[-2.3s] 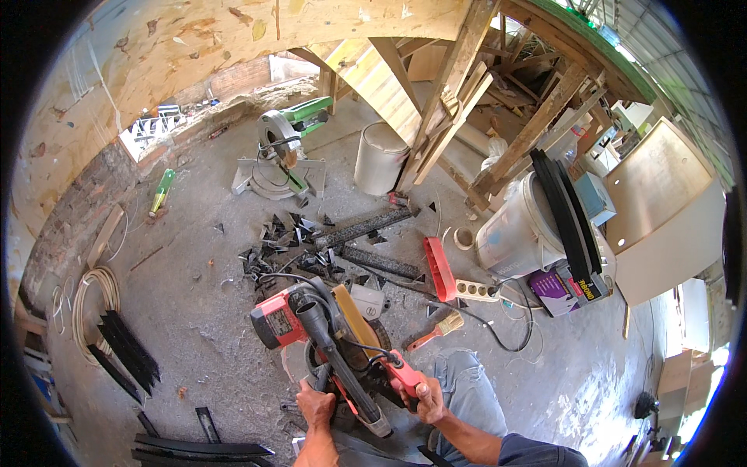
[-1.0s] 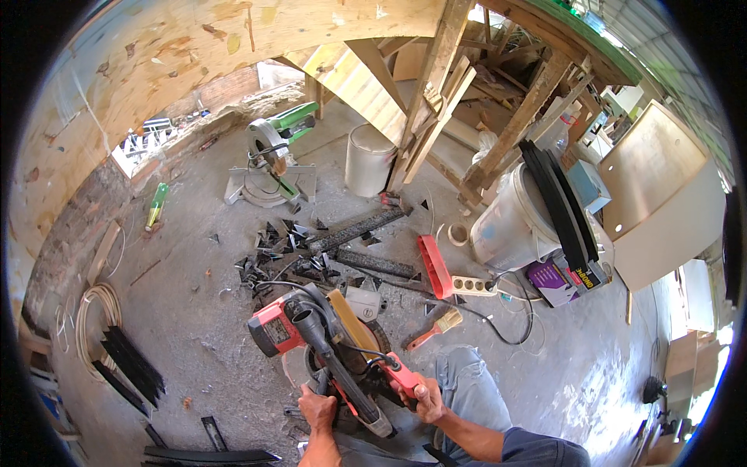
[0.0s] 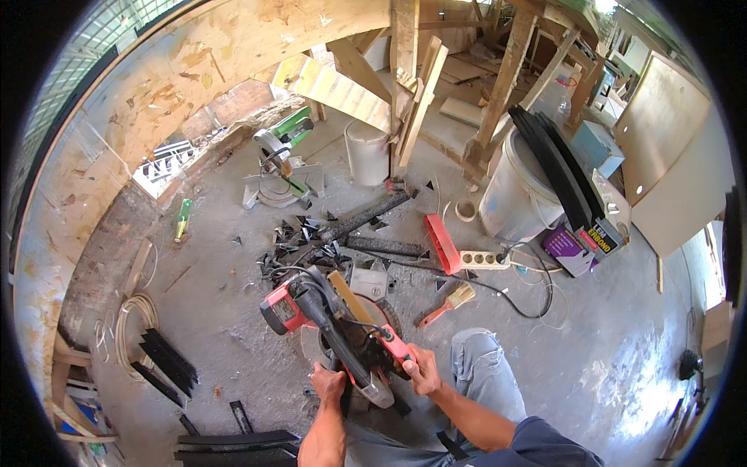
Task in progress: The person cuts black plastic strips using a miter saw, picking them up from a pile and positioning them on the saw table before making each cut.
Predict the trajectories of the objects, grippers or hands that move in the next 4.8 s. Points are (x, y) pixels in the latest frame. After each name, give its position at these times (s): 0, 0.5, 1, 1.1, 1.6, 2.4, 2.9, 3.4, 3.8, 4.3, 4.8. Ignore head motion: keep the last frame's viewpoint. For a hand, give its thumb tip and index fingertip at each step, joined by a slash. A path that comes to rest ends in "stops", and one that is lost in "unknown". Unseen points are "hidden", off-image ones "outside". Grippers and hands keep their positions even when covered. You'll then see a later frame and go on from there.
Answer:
red and black miter saw: (337, 330) (337, 331) (341, 335) (346, 331) (354, 335) (329, 319) (326, 312) stops
black plastic strip with mitered ends: (343, 395) (340, 400) (337, 406) (340, 404) (320, 451) (282, 439) stops
left hand: (336, 376)/(323, 371) (339, 371)/(314, 382) (337, 406)/(326, 410) (342, 415)/(333, 416) (313, 412)/(292, 409) (277, 434)/(269, 430) (277, 425)/(269, 423) (275, 424)/(266, 417) (275, 422)/(275, 423) stops
right hand: (405, 362)/(401, 357) (397, 352)/(398, 350) (397, 346)/(397, 346) (399, 339)/(400, 341) (394, 285)/(393, 303) (341, 237)/(346, 245) (380, 309)/(386, 301) (349, 336)/(355, 320) (369, 328)/(373, 314) (357, 345)/(362, 338) (378, 293)/(381, 298)

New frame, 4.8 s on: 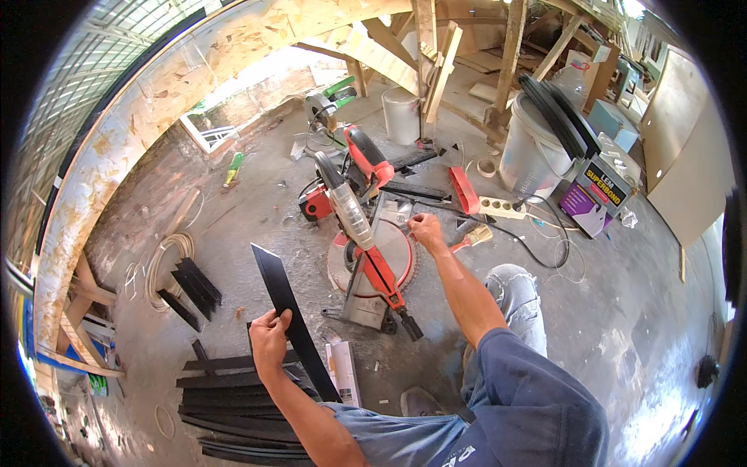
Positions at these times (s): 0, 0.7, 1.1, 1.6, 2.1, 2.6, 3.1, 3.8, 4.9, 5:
black plastic strip with mitered ends: (294, 323) (309, 301) (278, 308) (268, 315) (249, 250) (227, 179) (235, 158) (215, 164) (301, 209) (308, 201)
left hand: (289, 311)/(287, 313) (307, 282)/(306, 294) (270, 284)/(275, 291) (246, 266)/(239, 276) (245, 213)/(237, 218) (249, 195)/(236, 193) (260, 194)/(244, 187) (239, 201)/(223, 191) (335, 225)/(314, 218) (338, 214)/(318, 212)
right hand: (406, 219)/(408, 226) (455, 238)/(459, 229) (465, 301)/(464, 284) (468, 296)/(466, 287) (470, 292)/(471, 290) stops

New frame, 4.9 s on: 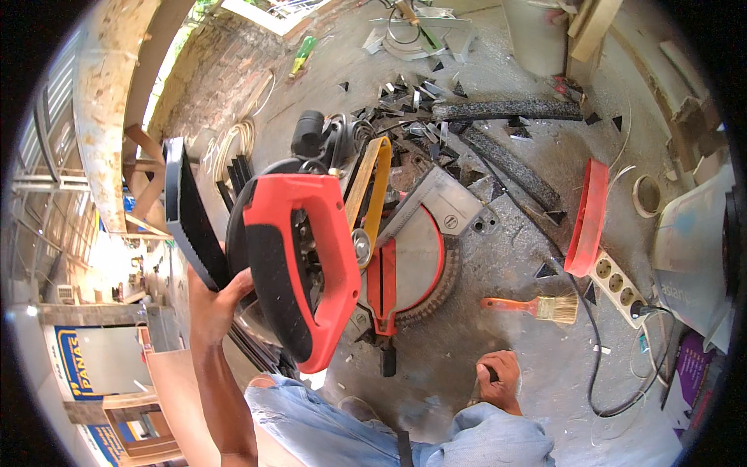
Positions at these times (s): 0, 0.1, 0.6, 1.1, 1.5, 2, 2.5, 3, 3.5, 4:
black plastic strip with mitered ends: (204, 251) (206, 245) (239, 194) (224, 153) (199, 174) (228, 270) (234, 284) (177, 144) (156, 144) hidden
left hand: (253, 271)/(238, 247) (252, 262)/(233, 250) (263, 229)/(249, 224) (250, 214)/(257, 202) (228, 208)/(240, 210) (235, 188)/(238, 191) (239, 189)/(224, 153) (200, 172)/(201, 157) (184, 181)/(184, 163) unknown
right hand: (480, 367)/(483, 367) (483, 365)/(484, 366) (490, 360)/(491, 361) (496, 356)/(498, 356) (499, 355)/(499, 356) (495, 358)/(495, 358) (489, 360)/(490, 360) (479, 365)/(480, 365) stops

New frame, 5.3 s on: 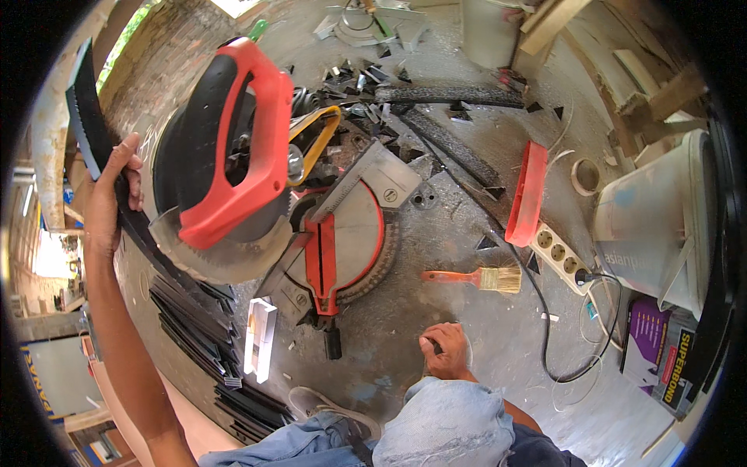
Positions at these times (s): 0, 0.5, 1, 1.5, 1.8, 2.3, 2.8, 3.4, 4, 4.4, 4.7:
black plastic strip with mitered ends: (128, 210) (116, 274) (161, 327) (171, 357) (175, 331) (190, 306) (197, 260) (199, 268) stops
long black plastic strip: hidden hidden (195, 281) (195, 281) (195, 281) (195, 281) (195, 281) (195, 281) (174, 298) (139, 296) (147, 288)
left hand: (132, 136)/(134, 165) (136, 264)/(127, 278) (168, 338)/(150, 339) (134, 326)/(134, 342) (114, 301)/(121, 320) (152, 295)/(164, 302) (240, 414)/(241, 413) (270, 432)/(272, 429) (186, 406)/(186, 401) (131, 308)/(131, 303) (141, 318)/(151, 308)
right hand: (423, 342)/(425, 340) (433, 331)/(436, 332) (452, 318)/(457, 319) (398, 345)/(408, 334) (309, 368)/(298, 321) (257, 338)/(252, 310) (227, 271)/(229, 254) (218, 301)/(215, 283) (207, 331)/(207, 325) (229, 356)/(216, 331) (154, 317)/(132, 291)

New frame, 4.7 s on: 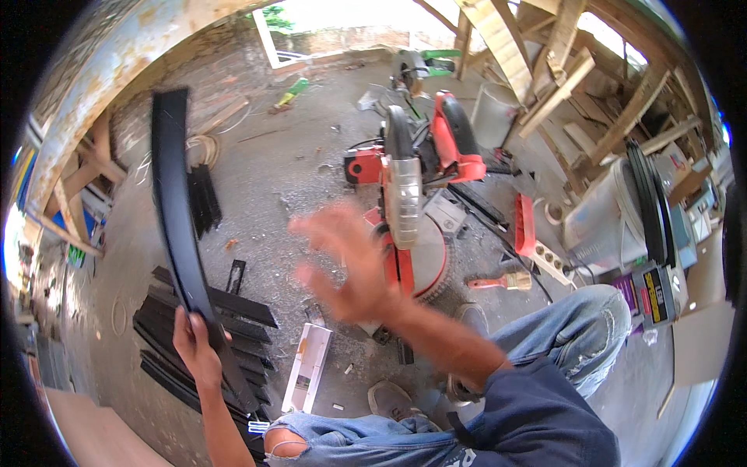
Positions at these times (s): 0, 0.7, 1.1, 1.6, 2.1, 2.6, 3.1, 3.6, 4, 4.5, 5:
red and black miter saw: (409, 193) (403, 193) (407, 210) (406, 239) (413, 251) (432, 267) (434, 284) (410, 288) (412, 287) (416, 284) (408, 281)
long black plastic strip: (193, 286) (328, 348) (330, 333) (331, 335) (332, 323) (338, 315) (344, 310) (355, 297) stops
left hand: (192, 314)/(202, 309) (314, 361)/(309, 359) (323, 342)/(320, 343) (323, 341)/(318, 344) (343, 299)/(327, 281) (380, 298)/(354, 288) (372, 308)/(361, 296) (366, 300)/(354, 294) stops
right hand: (305, 273)/(304, 227) (421, 93)/(441, 90) (439, 140)/(457, 140) (457, 241)/(471, 216) (466, 258)/(475, 242) (477, 274)/(487, 263) (480, 290)/(493, 281) (461, 275)/(469, 280) (465, 270)/(469, 285) (471, 285)/(478, 282) (467, 271)/(471, 283)

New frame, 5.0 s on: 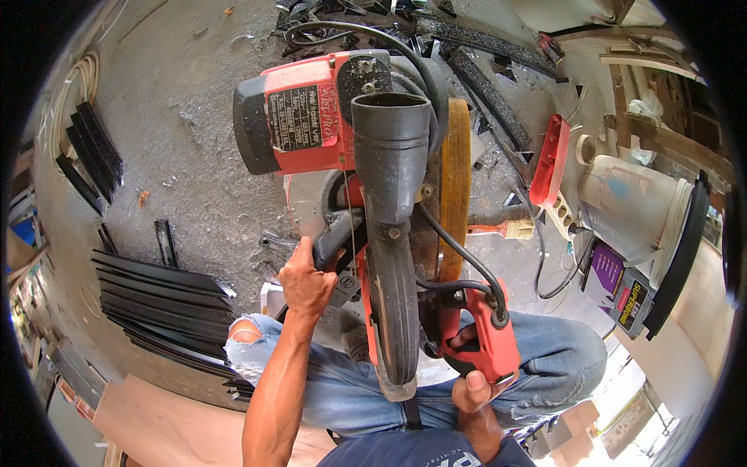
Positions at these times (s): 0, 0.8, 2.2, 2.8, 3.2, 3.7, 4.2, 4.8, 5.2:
red and black miter saw: (385, 216) (392, 212) (392, 223) (391, 221) (397, 254) (397, 258) (399, 234) stops
long black plastic strip: (315, 262) (317, 256) (313, 255) (315, 265) (302, 256) (299, 238) (305, 258) (299, 275) (299, 280)
left hand: (329, 257)/(312, 251) (341, 251)/(311, 248) (322, 264)/(302, 239) (325, 258)/(312, 244) (323, 245)/(305, 238) (327, 230)/(309, 220) (334, 232)/(315, 232) (345, 234)/(319, 232) (346, 236)/(320, 235)
right hand: (475, 375)/(475, 333) (496, 382)/(487, 316) (504, 366)/(474, 323) (518, 357)/(476, 304) (512, 350)/(467, 301) (507, 341)/(463, 310) (513, 332)/(465, 304) (528, 337)/(473, 300) (542, 329)/(482, 302)

